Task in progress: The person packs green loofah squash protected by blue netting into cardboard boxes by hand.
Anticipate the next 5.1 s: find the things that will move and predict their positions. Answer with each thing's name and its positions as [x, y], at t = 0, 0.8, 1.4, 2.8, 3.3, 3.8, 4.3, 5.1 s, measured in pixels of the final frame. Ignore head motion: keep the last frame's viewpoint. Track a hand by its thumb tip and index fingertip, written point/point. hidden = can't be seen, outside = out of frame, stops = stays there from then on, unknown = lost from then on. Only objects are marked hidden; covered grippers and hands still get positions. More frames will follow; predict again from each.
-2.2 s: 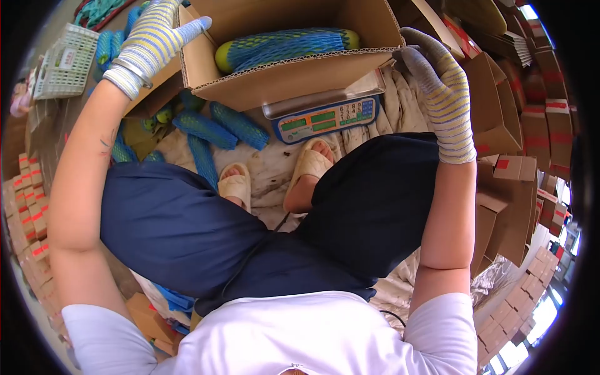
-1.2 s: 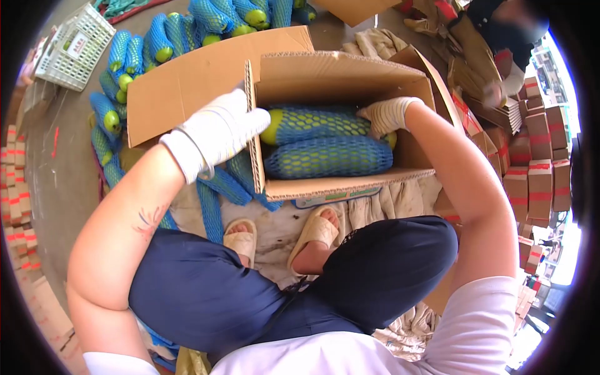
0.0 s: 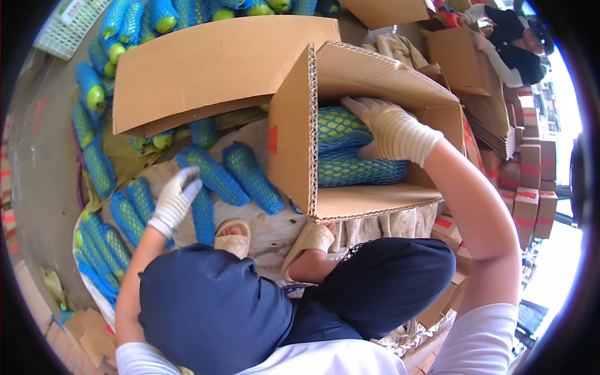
large netted squash with exposed ends: [342, 128] [364, 136] [367, 135] [360, 93] [112, 164] [122, 172] [133, 157] [36, 214]
green squash in blue net: [361, 170] [361, 170] [361, 170] hidden [339, 161] [334, 115] [347, 115] [347, 115]
left hand: [199, 183]/[198, 170] [208, 186]/[198, 178] [207, 161]/[185, 157] outside/[370, 18] [62, 153]/[94, 103] [81, 160]/[105, 119] [18, 119]/[83, 27] unknown
right hand: [362, 149]/[351, 107] [361, 147]/[348, 108] [364, 147]/[357, 108] [488, 178]/[454, 118] [367, 176]/[351, 136] [357, 143]/[351, 128] [482, 194]/[484, 164] [446, 251]/[451, 236]

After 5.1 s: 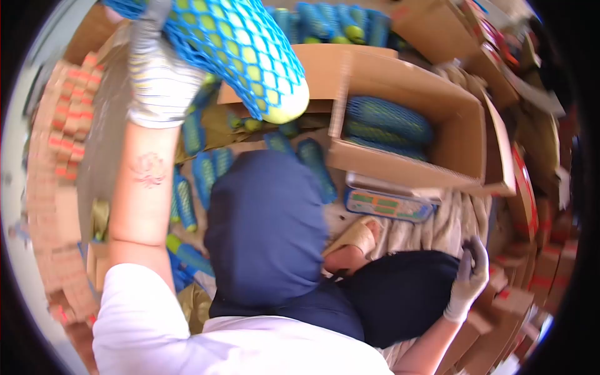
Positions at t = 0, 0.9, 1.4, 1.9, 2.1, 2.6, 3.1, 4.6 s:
cardboard box with red tape: [408, 122] [408, 122] [408, 122] [408, 122] [408, 122] [408, 122] [408, 122] [398, 129]
large netted squash with exposed ends: [230, 52] [231, 187] stops
long green squash in blue net: [170, 189] [170, 189] [170, 189] [170, 189] [170, 189] [176, 187] [156, 180] [383, 122]
left hand: [154, 3]/outside [216, 181]/[215, 181] [193, 248]/[183, 259] [160, 207]/[157, 209] [170, 201]/[163, 212] [175, 199]/[180, 205] [145, 208]/[153, 201] [266, 134]/[292, 126]
right hand: [468, 255]/[475, 238] [411, 226]/[419, 207] [465, 224]/[469, 210] [495, 245]/[494, 232] [496, 244]/[493, 234] [475, 234]/[477, 229] [486, 206]/[490, 191] [389, 155]/[387, 127]

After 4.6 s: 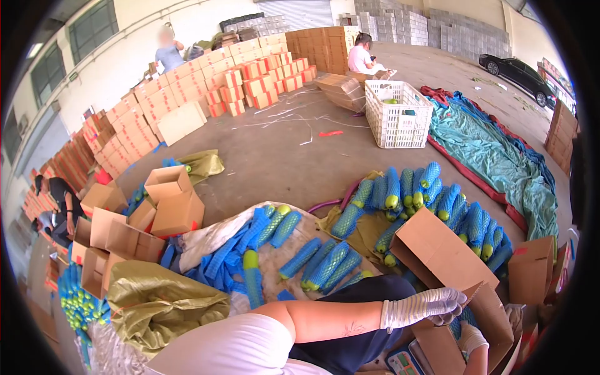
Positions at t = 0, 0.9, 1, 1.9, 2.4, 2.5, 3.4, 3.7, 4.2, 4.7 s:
cardboard box with red tape: [464, 333] [463, 331] [464, 332] [464, 334] [464, 333] [464, 333] [467, 329] [476, 336] [478, 339] [480, 344]
long green squash in blue net: [463, 323] [463, 341] stops
left hand: [452, 298]/[461, 303] [448, 293]/[458, 297] [448, 292]/[459, 296] [449, 290]/[461, 296] [449, 288]/[462, 295] [449, 288]/[462, 296] [450, 278]/[461, 288] [440, 265]/[462, 276] [449, 269]/[467, 280] [462, 286]/[477, 297]
right hand: [451, 344]/[462, 327] [490, 348]/[496, 339] [491, 348]/[497, 341] [478, 353]/[484, 345] [482, 352]/[487, 344] [482, 351]/[488, 343] [487, 347]/[492, 338] [503, 355]/[505, 350] [480, 354]/[488, 346] [455, 365]/[460, 363]

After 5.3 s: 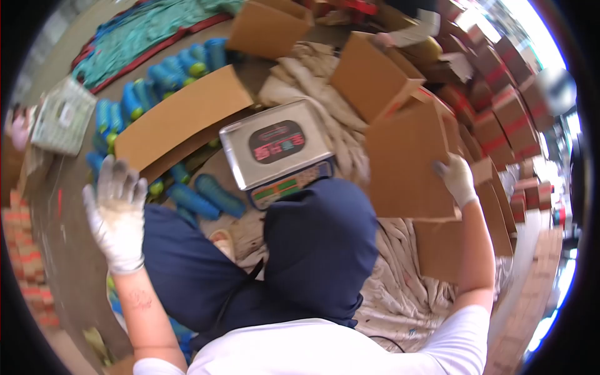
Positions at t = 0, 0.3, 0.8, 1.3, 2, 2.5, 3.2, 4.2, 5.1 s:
cardboard box with red tape: [417, 159] [428, 177] [305, 94] [305, 94] [305, 94] hidden hidden hidden hidden
long narrow cardboard box: [183, 122] [183, 122] [183, 122] [167, 117] [242, 139] [291, 137] [283, 133] [280, 132] [276, 132]
half-netted green squash: [172, 327] [172, 327] [172, 327] [172, 327] [172, 327] [172, 327] [176, 326] [140, 279] [178, 332]
left hand: [87, 189]/[110, 157] [72, 199]/[89, 169] [148, 182]/[136, 157] [95, 127]/[95, 122] [179, 119]/[179, 114] [128, 281]/[123, 281] [175, 322]/[181, 324] [148, 293]/[151, 289] [176, 329]/[181, 330]
right hand: [434, 165]/[438, 159] [429, 174]/[434, 172] [316, 134]/[318, 120] [333, 148]/[334, 136] [300, 141]/[276, 104] [317, 149]/[313, 144] [308, 154]/[306, 147] [307, 161]/[303, 151] [307, 161]/[301, 152]

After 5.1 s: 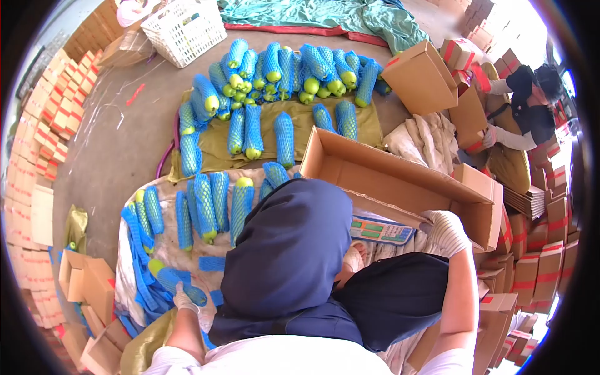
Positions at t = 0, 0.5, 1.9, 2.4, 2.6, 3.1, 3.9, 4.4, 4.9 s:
long narrow cardboard box: [398, 183] [399, 186] [369, 184] stops
half-netted green squash: [176, 282] [227, 125] [428, 202] [404, 195] stops
thick green squash in blue net: [329, 70] [329, 70] [329, 70] [329, 70] [329, 70] [327, 65] [336, 112] [314, 139] [314, 139]
left hand: [178, 280]/[180, 283] [201, 188]/[187, 146] [422, 204]/[424, 196] [297, 133]/[294, 124] [300, 142]/[296, 130] [297, 149]/[298, 136] [298, 138]/[297, 137] [304, 142]/[305, 137] [302, 141]/[305, 136]
right hand: [423, 227]/[421, 217] [423, 221]/[421, 214] [488, 264]/[485, 255] [403, 107]/[400, 99] [357, 100]/[359, 92] [324, 90]/[341, 80] [353, 111]/[354, 112] [341, 84]/[348, 70] [365, 62]/[359, 66]

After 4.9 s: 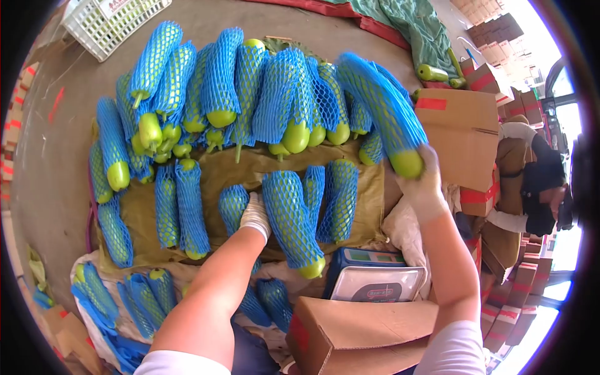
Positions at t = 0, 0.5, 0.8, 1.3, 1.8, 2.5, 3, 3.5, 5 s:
curved green squash in blue net: [384, 114] [361, 218] [334, 206] [325, 207] stops
slim green squash in blue net: hidden hidden hidden hidden [93, 295] [93, 295] [92, 290] [103, 315] [344, 367]
left hand: [270, 221]/[273, 205] [270, 218]/[273, 200] [270, 217]/[273, 200] [269, 215]/[273, 198] [221, 316]/[216, 303] [114, 313]/[113, 311] [109, 311]/[96, 309] [113, 335]/[111, 328] [208, 308]/[178, 289]
right hand: [422, 144]/[402, 135] [389, 260]/[385, 232] [332, 257]/[351, 224] [379, 312]/[381, 283] outside/[372, 374] outside/[387, 370] [365, 367]/[375, 352] outside/[395, 364] outside

